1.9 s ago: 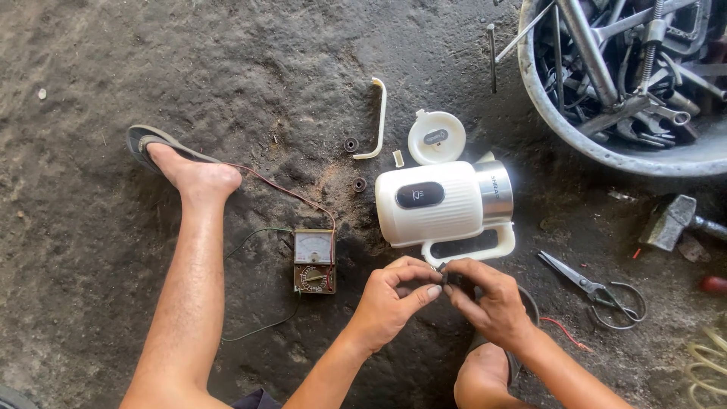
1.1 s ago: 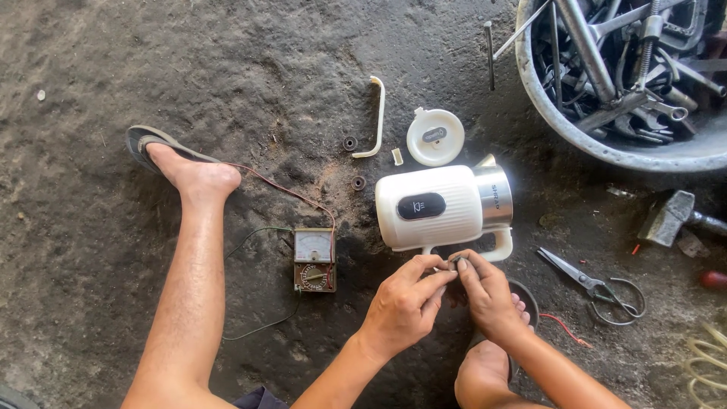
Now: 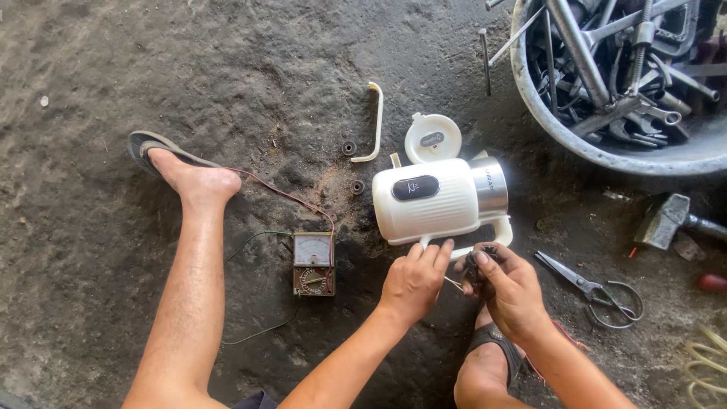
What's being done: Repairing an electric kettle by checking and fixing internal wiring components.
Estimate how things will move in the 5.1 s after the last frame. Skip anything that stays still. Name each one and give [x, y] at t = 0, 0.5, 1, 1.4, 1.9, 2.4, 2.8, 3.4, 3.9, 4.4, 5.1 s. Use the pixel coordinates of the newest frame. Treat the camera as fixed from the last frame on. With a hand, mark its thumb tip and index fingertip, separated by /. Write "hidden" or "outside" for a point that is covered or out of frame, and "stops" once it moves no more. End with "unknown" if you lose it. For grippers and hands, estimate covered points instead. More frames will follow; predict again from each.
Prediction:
white electric kettle: [440, 201] [466, 244] [461, 278] [469, 279] stops
black wired switch assembly: [476, 266] [496, 270] [473, 286] [460, 289] [460, 302] [457, 300] [462, 305] [455, 323] [457, 321] stops
left hand: [435, 270]/[447, 241] [473, 305]/[469, 291] [477, 351]/[472, 323] [442, 283]/[445, 268] [443, 288]/[442, 273] [427, 274]/[426, 273] [420, 273]/[415, 267] [423, 277]/[420, 270] [419, 277]/[415, 276] [413, 273]/[414, 267] [420, 292]/[417, 283]
right hand: [481, 254]/[471, 253] [508, 258]/[492, 253] [478, 266]/[466, 265] [462, 273]/[452, 265] [451, 274]/[440, 275] [459, 267]/[438, 278] [454, 267]/[432, 281] [434, 291]/[434, 306] [445, 281]/[426, 295] [450, 276]/[437, 294] [450, 283]/[431, 294]

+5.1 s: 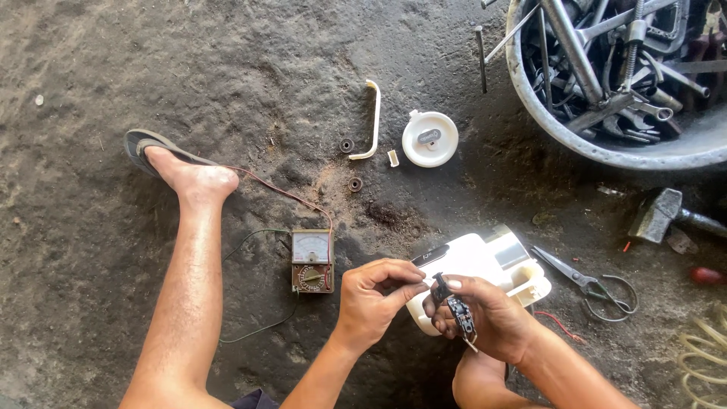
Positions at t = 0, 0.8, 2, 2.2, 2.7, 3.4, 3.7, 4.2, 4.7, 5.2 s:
black wired switch assembly: [459, 314] [459, 332] [479, 335] [475, 334] [471, 331] [473, 315] [467, 315] [463, 313] [462, 309] [462, 307]
small black switch cap: [438, 286] [439, 304] [435, 295] [434, 294] [435, 291] [434, 293] [430, 286] [427, 292] [422, 292] [422, 290]
left hand: [422, 289]/[419, 280] [427, 303]/[427, 282] [433, 297]/[440, 284] [432, 296]/[439, 283] [429, 303]/[433, 279] [426, 297]/[422, 288] [425, 296]/[421, 289] [421, 300]/[416, 291] [422, 306]/[407, 254] [424, 303]/[410, 245]
right hand: [452, 279]/[432, 291] [449, 301]/[430, 311] [441, 292]/[432, 290] [442, 290]/[437, 289] [439, 287]/[434, 288] [436, 283]/[430, 285] [434, 284]/[430, 283] [427, 290]/[423, 286] [425, 289]/[416, 289] [430, 285]/[416, 282]

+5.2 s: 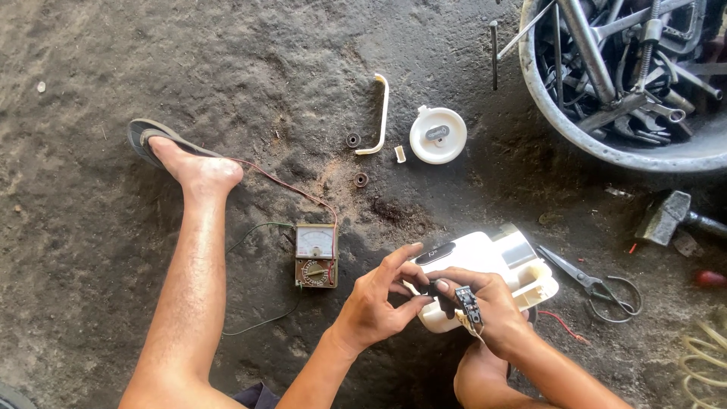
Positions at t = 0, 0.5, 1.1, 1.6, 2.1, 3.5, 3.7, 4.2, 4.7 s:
black wired switch assembly: [468, 307] [479, 300] [489, 292] [464, 290] [440, 298] [436, 296] [432, 295] stops
small black switch cap: [428, 289] [428, 286] [423, 289] [426, 302] [424, 305] [420, 292] stops
left hand: [430, 302]/[418, 243] [424, 298]/[405, 236] [418, 302]/[393, 227] [420, 314]/[399, 227] [420, 317]/[404, 225] [420, 301]/[395, 223] [420, 301]/[397, 223] [414, 295]/[407, 241] [415, 295]/[399, 232]
right hand: [436, 284]/[422, 280] [450, 276]/[433, 269] [497, 284]/[465, 279] [476, 299]/[447, 285] [452, 313]/[437, 296] [451, 310]/[434, 287] [452, 314]/[432, 284] [463, 311]/[431, 283] [463, 314]/[431, 282]

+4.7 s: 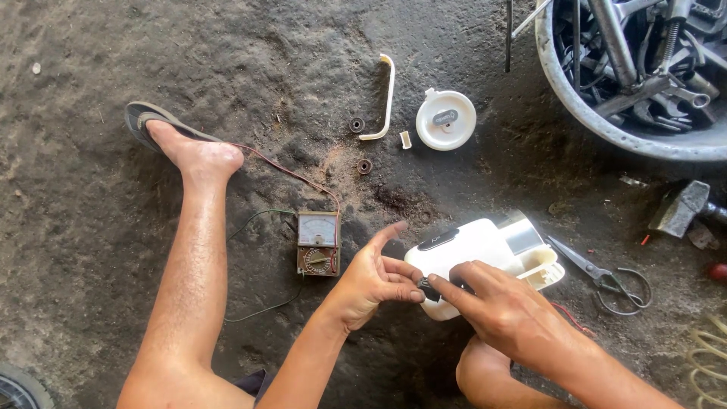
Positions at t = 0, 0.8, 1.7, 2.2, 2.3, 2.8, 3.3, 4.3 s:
black wired switch assembly: [432, 287] [427, 280] [432, 266] [431, 267] [431, 267] [439, 275] [446, 281] [454, 296]
small black switch cap: [424, 285] [419, 275] [425, 261] [424, 262] [424, 262] [429, 266] [435, 270] [441, 294]
left hand: [417, 291]/[402, 226] [416, 281]/[395, 220] [417, 264]/[404, 232] [417, 264]/[402, 228] [416, 263]/[402, 227] [421, 267]/[407, 231] [429, 280]/[413, 230] [438, 301]/[438, 286]
right hand: [466, 312]/[433, 279] [453, 300]/[428, 271] [452, 290]/[436, 258] [457, 291]/[435, 257] [457, 293]/[434, 258] [441, 292]/[438, 260] [447, 290]/[446, 261] [452, 305]/[449, 279]

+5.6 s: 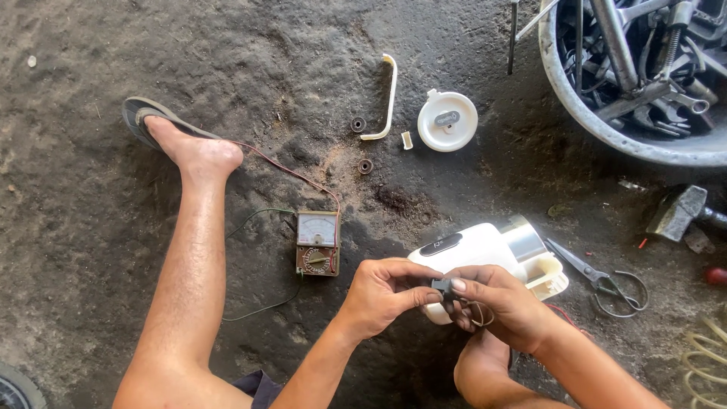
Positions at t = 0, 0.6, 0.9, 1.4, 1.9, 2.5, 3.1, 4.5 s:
left hand: [435, 296]/[439, 276] [433, 288]/[438, 276] [433, 294]/[440, 279] [438, 295]/[442, 272] [436, 298]/[438, 287] [435, 295]/[431, 280] [438, 293]/[437, 283] [439, 304]/[437, 300]
right hand: [457, 281]/[440, 291] [452, 299]/[444, 273] [455, 297]/[450, 275] [456, 300]/[454, 273] [451, 308]/[451, 280] [451, 307]/[447, 281] [450, 306]/[449, 281] [457, 308]/[470, 297]

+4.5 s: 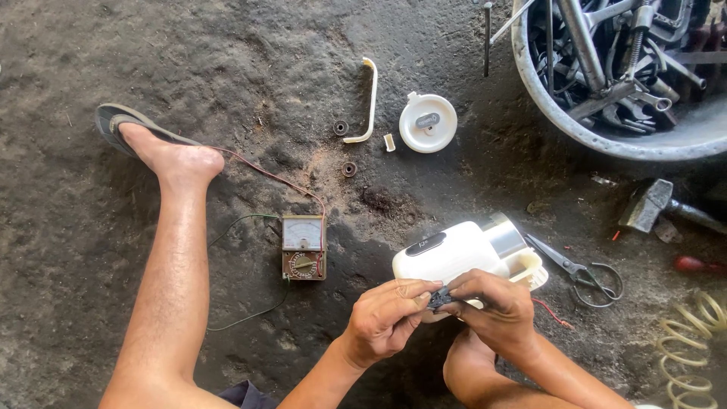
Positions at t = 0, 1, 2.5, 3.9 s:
black wired switch assembly: [442, 298] [450, 309] [450, 323] [450, 304]
left hand: [427, 306]/[425, 302] [432, 321]/[437, 307] [435, 334]/[437, 321] [438, 319]/[433, 306]
right hand: [445, 307]/[456, 296] [456, 315]/[462, 298] [455, 327]/[463, 306] [447, 312]/[458, 285]

